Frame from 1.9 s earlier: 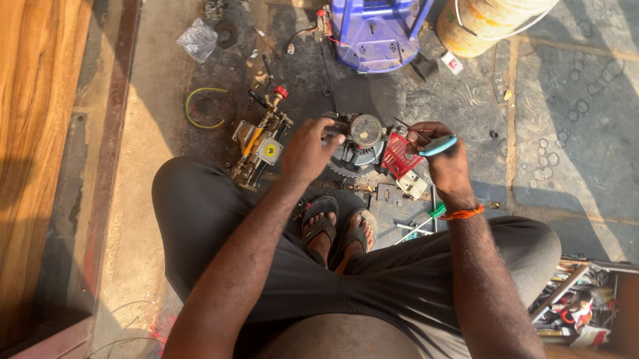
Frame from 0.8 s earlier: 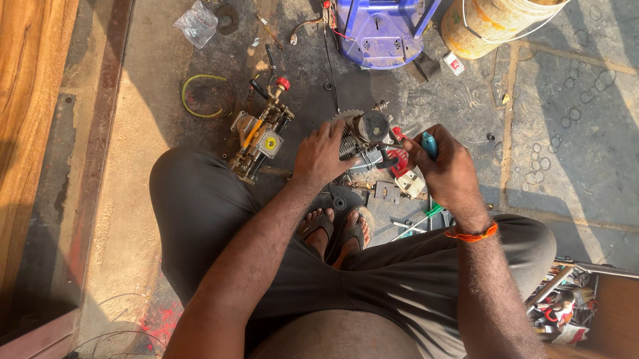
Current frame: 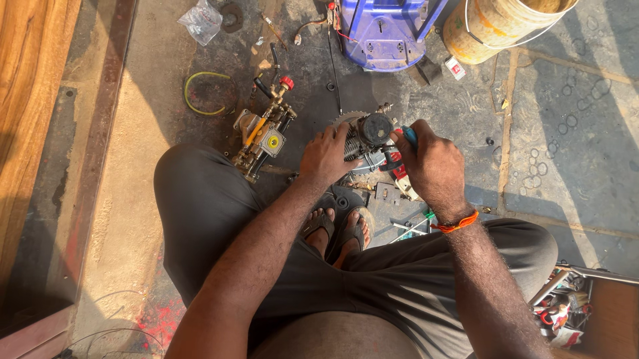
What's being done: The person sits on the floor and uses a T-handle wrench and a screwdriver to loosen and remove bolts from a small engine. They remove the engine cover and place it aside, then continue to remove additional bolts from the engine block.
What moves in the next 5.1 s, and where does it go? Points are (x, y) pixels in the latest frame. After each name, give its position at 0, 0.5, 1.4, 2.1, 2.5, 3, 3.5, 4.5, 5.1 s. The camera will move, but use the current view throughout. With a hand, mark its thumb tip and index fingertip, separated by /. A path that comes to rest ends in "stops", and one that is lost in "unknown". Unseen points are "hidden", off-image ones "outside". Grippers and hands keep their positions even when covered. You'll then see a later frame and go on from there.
T-handle wrench with light blue grip: (409, 136) (399, 133) hidden (399, 138) (393, 131) (406, 138) (407, 135) (408, 128) (397, 132)
left hand: (358, 164)/(341, 124) (359, 163)/(341, 122) (356, 159)/(346, 120) (357, 160)/(344, 119) (356, 162)/(344, 122) (377, 160)/(362, 119) (381, 154)/(385, 140) (383, 144)/(387, 134) (381, 144)/(382, 137)
right hand: (393, 136)/(411, 145) (387, 135)/(403, 133) (361, 154)/(375, 128) (376, 152)/(388, 136) (398, 153)/(396, 123) (400, 149)/(403, 127) (404, 153)/(395, 149) (401, 144)/(415, 118) (398, 145)/(405, 122)

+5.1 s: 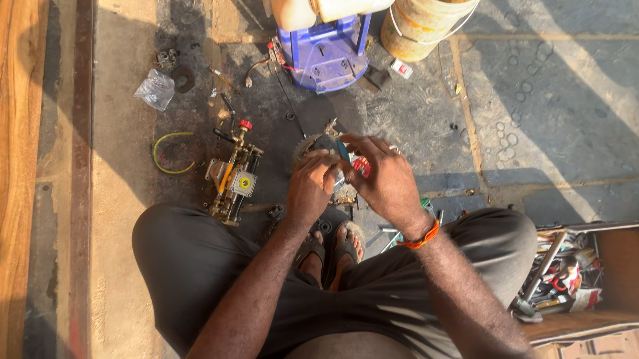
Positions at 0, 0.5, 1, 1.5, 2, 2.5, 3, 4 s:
T-handle wrench with light blue grip: (343, 153) (347, 150) (349, 145) (348, 151) (347, 144) (349, 154) (353, 167) (356, 157)
right hand: (343, 167)/(343, 144) (342, 164)/(352, 138) (345, 163)/(353, 138) (349, 159)/(352, 136) (348, 161)/(351, 130) (352, 157)/(347, 131) (353, 158)/(341, 156) (350, 165)/(342, 146)

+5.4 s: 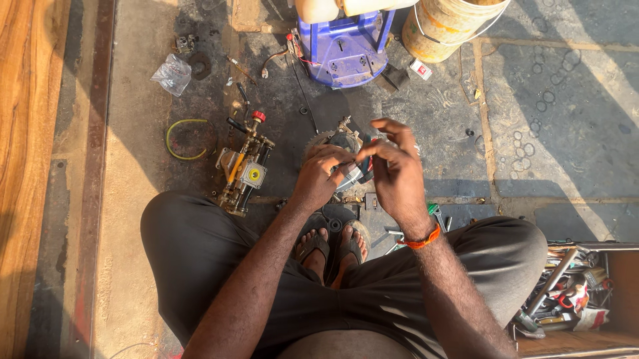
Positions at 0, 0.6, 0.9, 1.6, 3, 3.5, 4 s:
T-handle wrench with light blue grip: (365, 166) (362, 147) (362, 168) (361, 149) (357, 152) (356, 156) (363, 156)
right hand: (367, 154)/(359, 149) (358, 162)/(364, 142) (364, 160)/(358, 147) (358, 165)/(369, 139) (358, 159)/(373, 135) (360, 157)/(378, 133) (370, 154)/(372, 139)

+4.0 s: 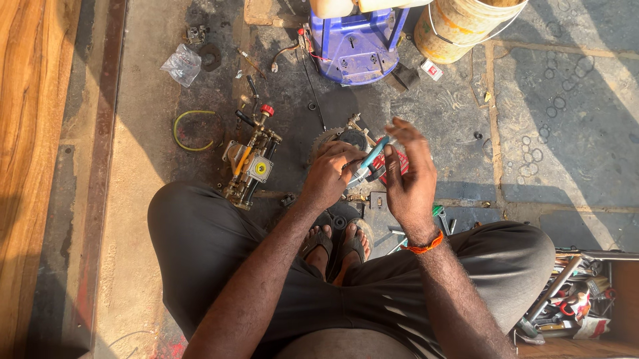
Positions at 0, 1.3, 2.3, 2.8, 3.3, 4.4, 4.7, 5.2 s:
T-handle wrench with light blue grip: (373, 154) (368, 166) (372, 162) (370, 155) (366, 162) (360, 147) (363, 151) (370, 157)
left hand: (357, 166)/(363, 154) (357, 166)/(361, 155) (358, 166)/(361, 156) (358, 165)/(359, 156) (355, 167)/(358, 154) (343, 152)/(346, 146) (327, 147)/(328, 139) (359, 164)/(360, 147)
right hand: (382, 152)/(385, 136) (374, 158)/(365, 151) (375, 157)/(368, 147) (372, 153)/(370, 140) (376, 158)/(367, 145) (374, 161)/(364, 143) (374, 158)/(365, 149) (375, 163)/(362, 158)

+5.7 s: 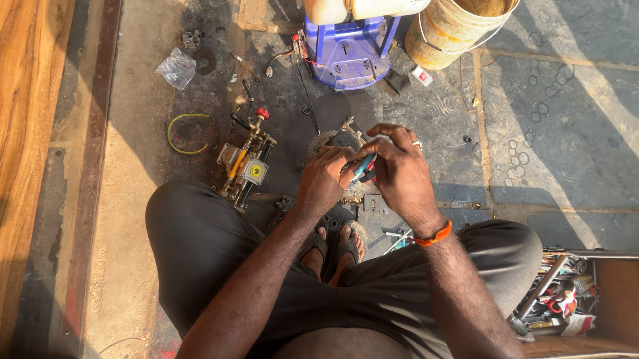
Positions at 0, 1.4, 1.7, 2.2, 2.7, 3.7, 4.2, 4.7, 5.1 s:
T-handle wrench with light blue grip: (364, 166) (366, 156) (370, 156) (364, 156) (370, 159) (372, 159) (367, 159) (368, 154) (377, 153)
left hand: (355, 165)/(354, 154) (360, 159)/(362, 151) (362, 159)/(360, 155) (365, 159)/(367, 146) (365, 164)/(365, 156) (362, 162)/(359, 157) (362, 162)/(362, 154) (361, 159)/(358, 155) (360, 160)/(364, 151)
right hand: (376, 160)/(361, 152) (359, 174)/(364, 159) (361, 168)/(366, 160) (359, 170)/(360, 161) (363, 171)/(362, 160) stops

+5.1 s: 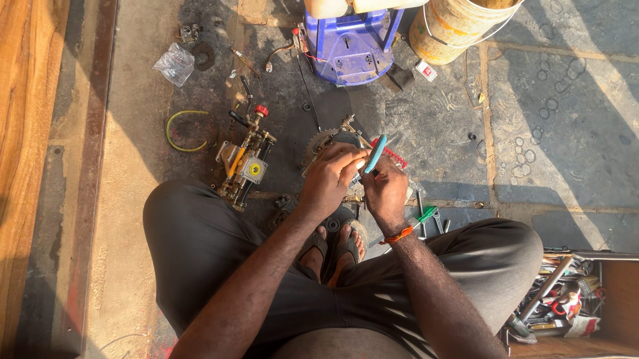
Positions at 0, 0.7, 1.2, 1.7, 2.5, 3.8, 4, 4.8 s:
T-handle wrench with light blue grip: (375, 154) (370, 158) (368, 157) (379, 159) (400, 156) (390, 142) (421, 136) (370, 201)
round black engine cover: (345, 140) (345, 140) (345, 140) (345, 140) (350, 148) (352, 141) (390, 122) (370, 217)
left hand: (358, 161)/(363, 152) (365, 163)/(358, 156) (363, 163)/(355, 158) (359, 170)/(353, 148) (353, 170)/(351, 154) (299, 142)/(293, 140) (299, 144)/(292, 140) (305, 139)/(308, 147)
right hand: (362, 169)/(364, 160) (359, 170)/(362, 159) (359, 171)/(358, 162) (356, 169)/(359, 153) (367, 166)/(368, 159) (374, 162)/(371, 162) (405, 152)/(399, 152) (374, 216)/(383, 211)

